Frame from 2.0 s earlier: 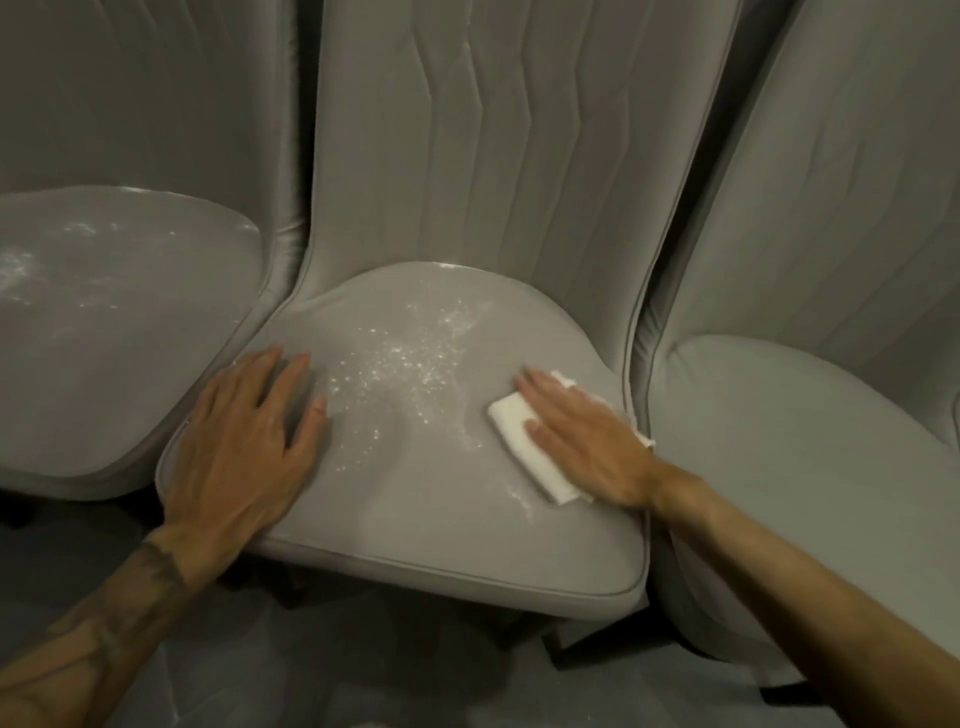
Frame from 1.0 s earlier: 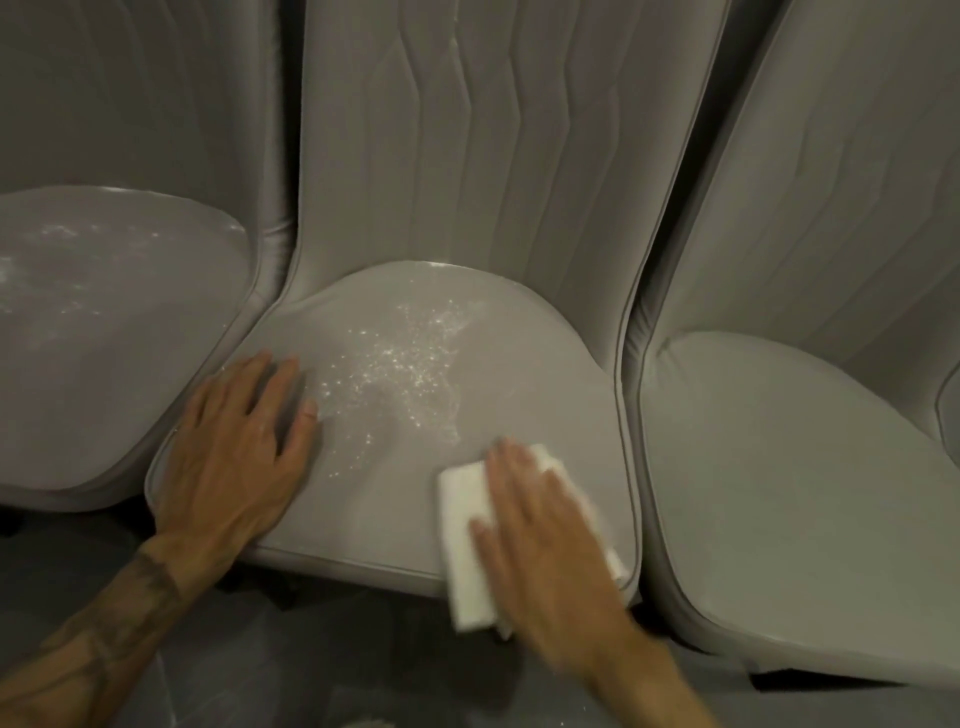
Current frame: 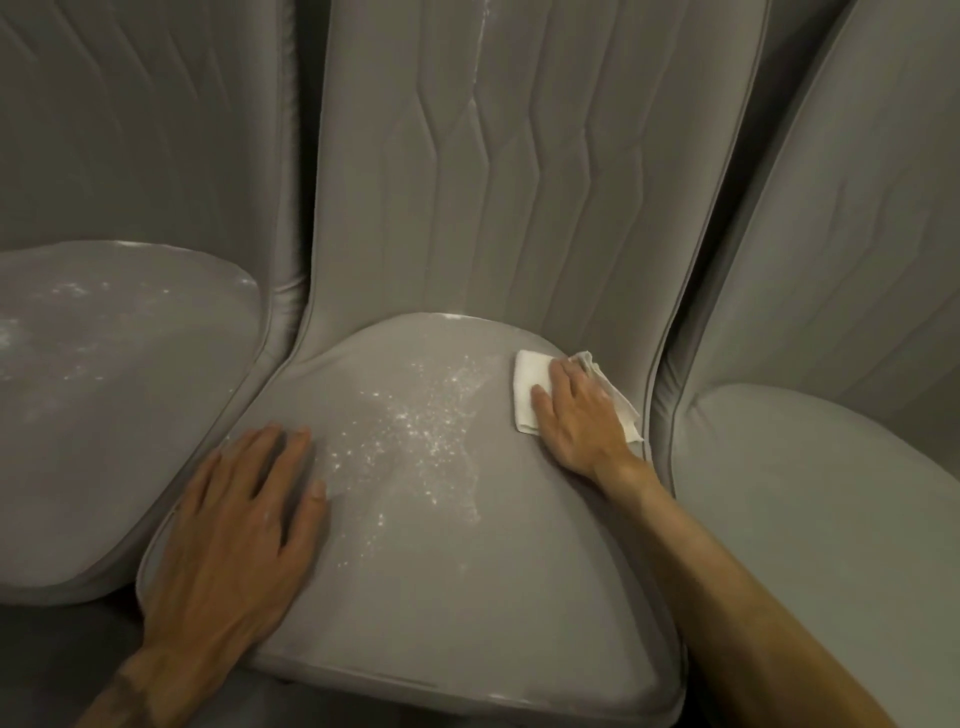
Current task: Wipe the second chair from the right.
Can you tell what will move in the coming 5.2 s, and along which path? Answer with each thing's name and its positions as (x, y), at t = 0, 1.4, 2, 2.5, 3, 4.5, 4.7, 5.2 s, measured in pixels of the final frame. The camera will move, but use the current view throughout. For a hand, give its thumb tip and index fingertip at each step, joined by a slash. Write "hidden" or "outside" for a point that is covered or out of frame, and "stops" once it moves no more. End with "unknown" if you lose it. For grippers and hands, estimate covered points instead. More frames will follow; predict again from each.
white folded cloth: (567, 396) (514, 354) (462, 344) (452, 343) (465, 342) (377, 355) (420, 360) (438, 436)
right hand: (541, 391)/(554, 384) (498, 344)/(504, 329) (448, 337)/(464, 341) (441, 339)/(453, 330) (453, 336)/(465, 326) (366, 342)/(376, 346) (416, 338)/(419, 345) (405, 427)/(401, 417)

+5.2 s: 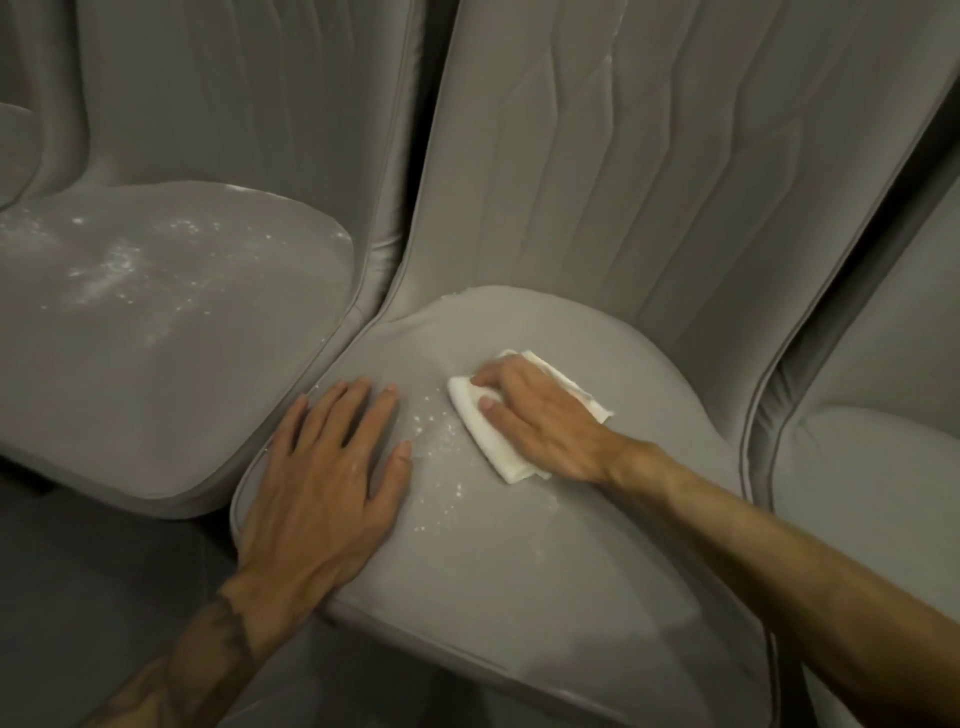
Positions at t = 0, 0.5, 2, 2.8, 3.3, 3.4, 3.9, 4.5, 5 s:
white folded cloth: (521, 416) (456, 529) (459, 322) (335, 489) (420, 613) (503, 645) (741, 727) (654, 471) (701, 304)
left hand: (399, 451)/(386, 394) (383, 441)/(378, 390) (319, 426)/(318, 379) (282, 404)/(309, 384) (316, 430)/(332, 407) (326, 440)/(332, 411) (348, 427)/(343, 381) (430, 324)/(421, 280) (468, 245)/(474, 183)
right hand: (489, 401)/(484, 391) (426, 532)/(417, 454) (441, 320)/(453, 315) (290, 481)/(296, 443) (376, 646)/(356, 556) (464, 678)/(442, 586) (716, 718)/(692, 625) (643, 453)/(641, 413) (699, 313)/(708, 250)

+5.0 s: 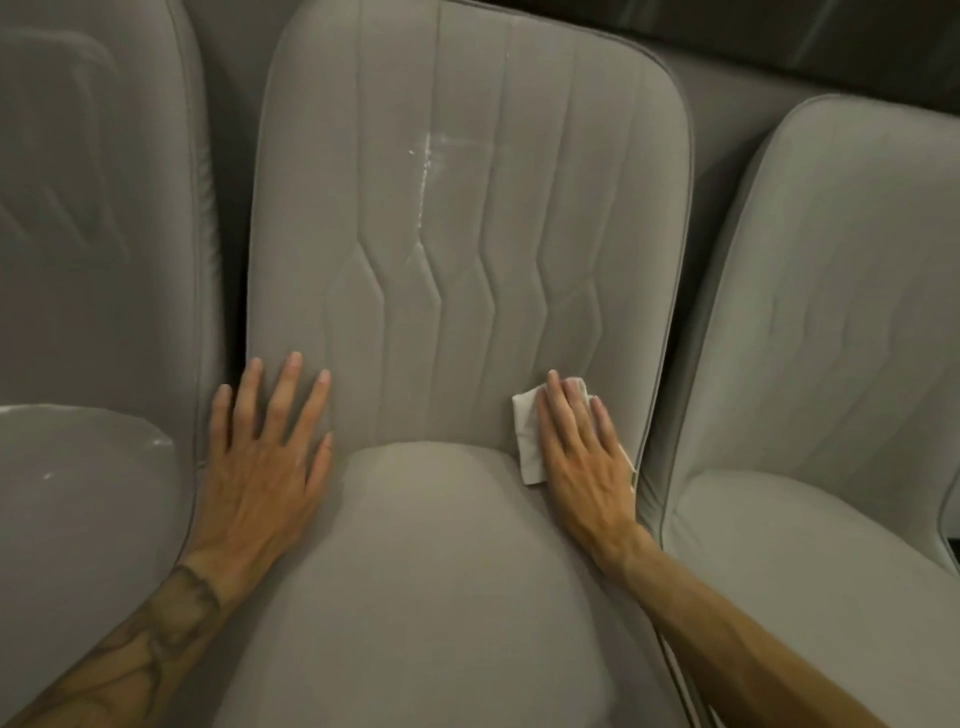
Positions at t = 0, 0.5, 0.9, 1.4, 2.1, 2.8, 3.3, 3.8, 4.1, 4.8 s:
white folded cloth: (562, 435) (569, 322) (562, 262) (557, 320) (565, 192) (498, 184) (475, 225) (479, 381) (495, 318) (465, 375)
left hand: (318, 437)/(310, 372) (314, 338)/(296, 272) (319, 318)/(300, 251) (325, 299)/(308, 231) stops
right hand: (563, 441)/(554, 387) (555, 327)/(553, 271) (539, 272)/(556, 207) (540, 329)/(538, 272) (552, 187)/(566, 112) (484, 193)/(493, 120) (464, 237)/(473, 171) (489, 390)/(466, 346) (497, 325)/(501, 271) (478, 375)/(456, 335)

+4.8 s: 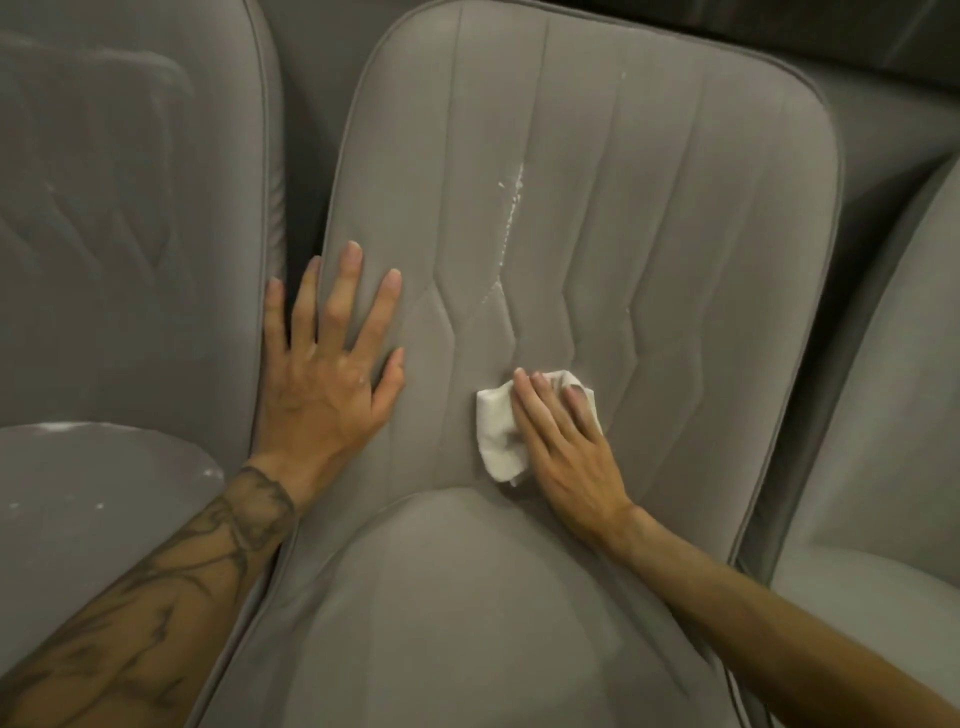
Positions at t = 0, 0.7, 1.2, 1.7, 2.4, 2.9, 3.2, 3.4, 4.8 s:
white folded cloth: (534, 426) (548, 292) (516, 235) (494, 266) (490, 383) (458, 423) (442, 456) (434, 406) (427, 71)
left hand: (389, 343)/(376, 270) (390, 348)/(378, 271) (387, 348)/(377, 272) (386, 348)/(380, 272) (379, 342)/(375, 271) (376, 342)/(374, 271) (373, 343)/(373, 269) (373, 341)/(373, 270) (335, 362)/(311, 283)
right hand: (548, 427)/(527, 382) (523, 296)/(546, 234) (484, 241)/(501, 167) (468, 273)/(485, 200) (484, 390)/(466, 342) (458, 422)/(431, 387) (457, 461)/(415, 441) (422, 406)/(411, 358) (394, 48)/outside

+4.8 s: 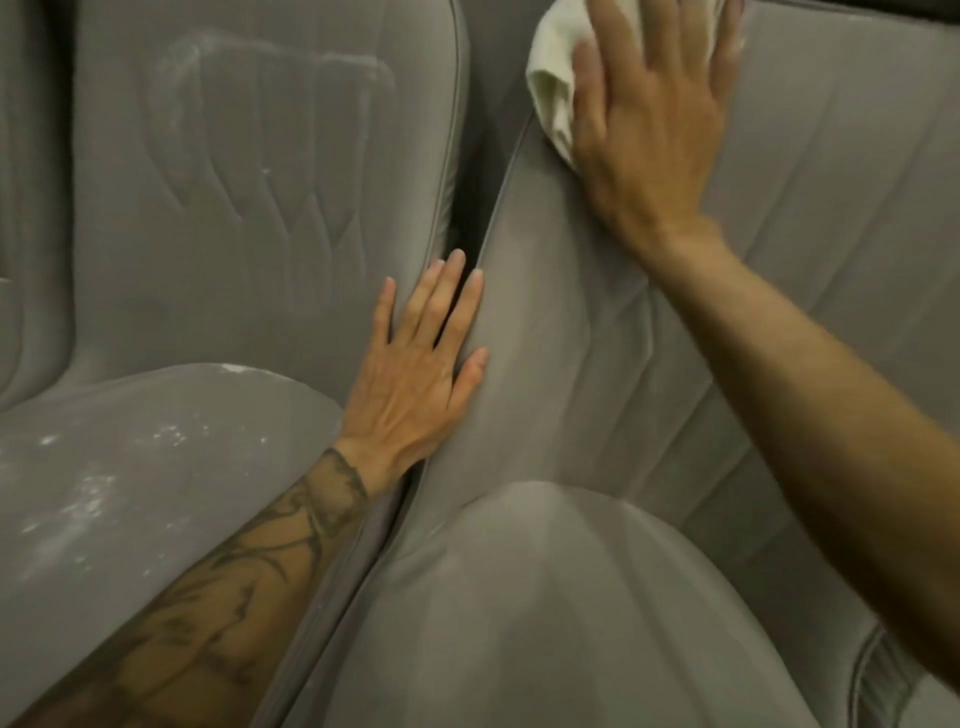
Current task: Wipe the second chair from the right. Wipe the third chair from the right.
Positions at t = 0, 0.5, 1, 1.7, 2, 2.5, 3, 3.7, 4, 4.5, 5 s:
white folded cloth: (618, 68) (591, 116) (537, 291) (312, 517) (241, 569) (284, 457) (245, 434) (263, 481) (281, 449) (290, 446) (281, 419)
left hand: (475, 346)/(467, 270) (476, 346)/(465, 273) (443, 355)/(454, 272) (192, 588)/(213, 514) outside/(25, 559) outside/(31, 517) outside/(33, 493) outside outside outside outside
right hand: (592, 45)/outside (547, 141)/(576, 57) (515, 310)/(525, 245) (288, 505)/(284, 459) (213, 581)/(219, 518) (263, 455)/(285, 418) (226, 438)/(244, 404) (240, 475)/(283, 448) (260, 447)/(295, 420) (274, 448)/(305, 431) (266, 425)/(292, 398)

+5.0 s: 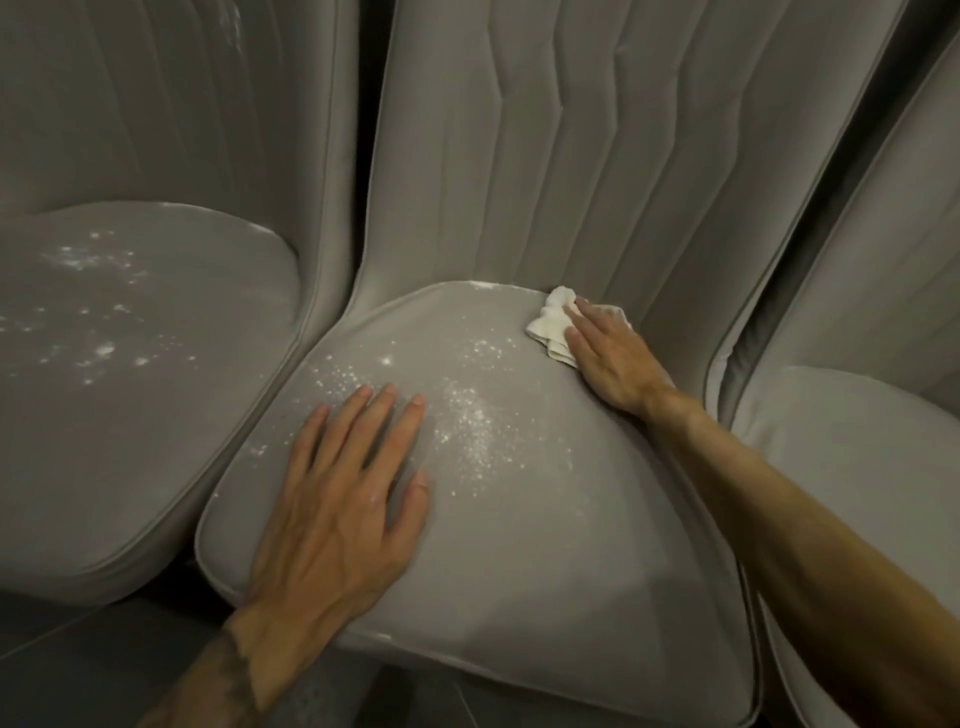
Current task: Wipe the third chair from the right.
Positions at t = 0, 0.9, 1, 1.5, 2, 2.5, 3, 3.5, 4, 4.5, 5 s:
white folded cloth: (574, 327) (568, 485) (498, 564) (525, 578) (604, 363) (566, 329) (509, 313) (450, 328) (457, 336) (495, 308) (496, 312)
left hand: (412, 468)/(408, 399) (407, 467)/(404, 400) (403, 467)/(402, 401) (391, 460)/(398, 398) (391, 461)/(399, 402) (395, 461)/(402, 400) (396, 461)/(403, 399) (395, 462)/(400, 398) (383, 460)/(373, 397) (309, 444)/(297, 393) (302, 443)/(295, 387)
right hand: (574, 332)/(570, 308) (515, 480)/(521, 416) (436, 585)/(433, 494) (470, 585)/(471, 490) (571, 354)/(588, 349) (546, 319)/(560, 312) (482, 303)/(496, 303) (425, 329)/(429, 315) (447, 337)/(446, 308) (485, 309)/(492, 288) (480, 308)/(488, 298)

